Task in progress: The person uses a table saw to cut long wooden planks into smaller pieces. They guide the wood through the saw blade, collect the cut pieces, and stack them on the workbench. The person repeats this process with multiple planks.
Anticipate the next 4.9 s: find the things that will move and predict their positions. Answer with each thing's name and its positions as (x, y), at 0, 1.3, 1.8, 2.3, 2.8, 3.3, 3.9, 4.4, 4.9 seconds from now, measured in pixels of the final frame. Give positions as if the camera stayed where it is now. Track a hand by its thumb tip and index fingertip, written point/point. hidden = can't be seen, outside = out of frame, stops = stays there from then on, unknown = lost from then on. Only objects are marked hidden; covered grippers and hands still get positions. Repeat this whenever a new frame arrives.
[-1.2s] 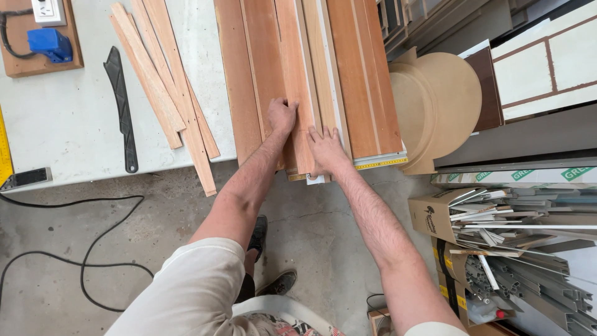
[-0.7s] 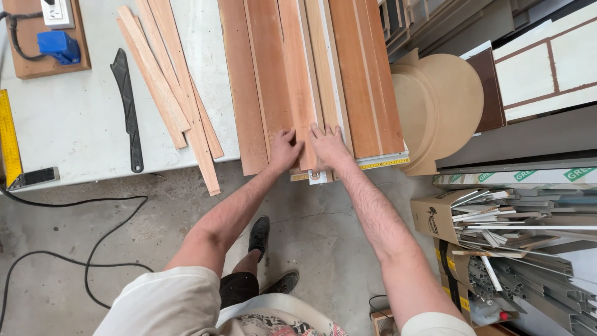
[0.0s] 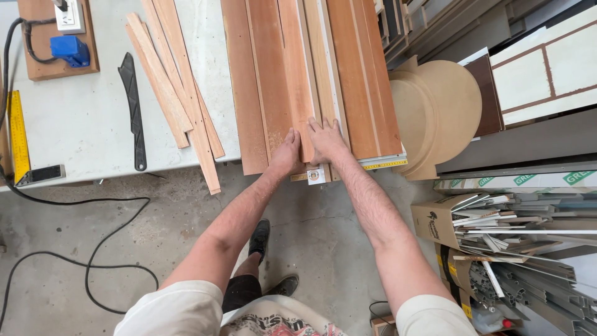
long reddish wooden plank: (298, 78) (294, 72) (292, 57) (291, 48) (293, 43) (291, 38) (291, 34) (286, 14) (284, 14)
left hand: (304, 169)/(296, 133) (278, 141)/(259, 113) (234, 127)/(227, 110) (230, 130)/(226, 110) (231, 132)/(226, 111) (231, 132)/(225, 111) (228, 131)/(227, 114) outside outside
right hand: (314, 164)/(308, 125) (310, 146)/(306, 104) (309, 136)/(305, 93) (308, 127)/(304, 85) (308, 116)/(304, 76) (306, 107)/(302, 66) (305, 100)/(301, 60) (302, 100)/(299, 54) (300, 94)/(296, 50)

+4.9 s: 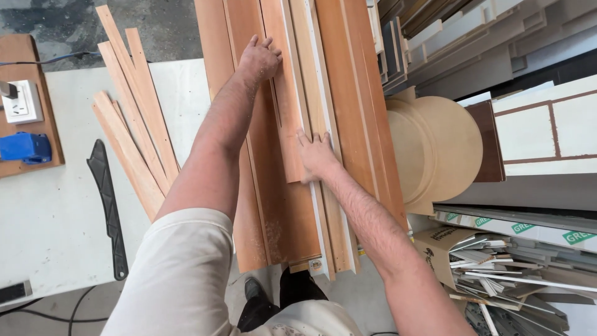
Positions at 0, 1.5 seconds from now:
left hand: (271, 62)/(282, 58) (265, 53)/(281, 43)
right hand: (304, 184)/(299, 135) (303, 171)/(296, 121)

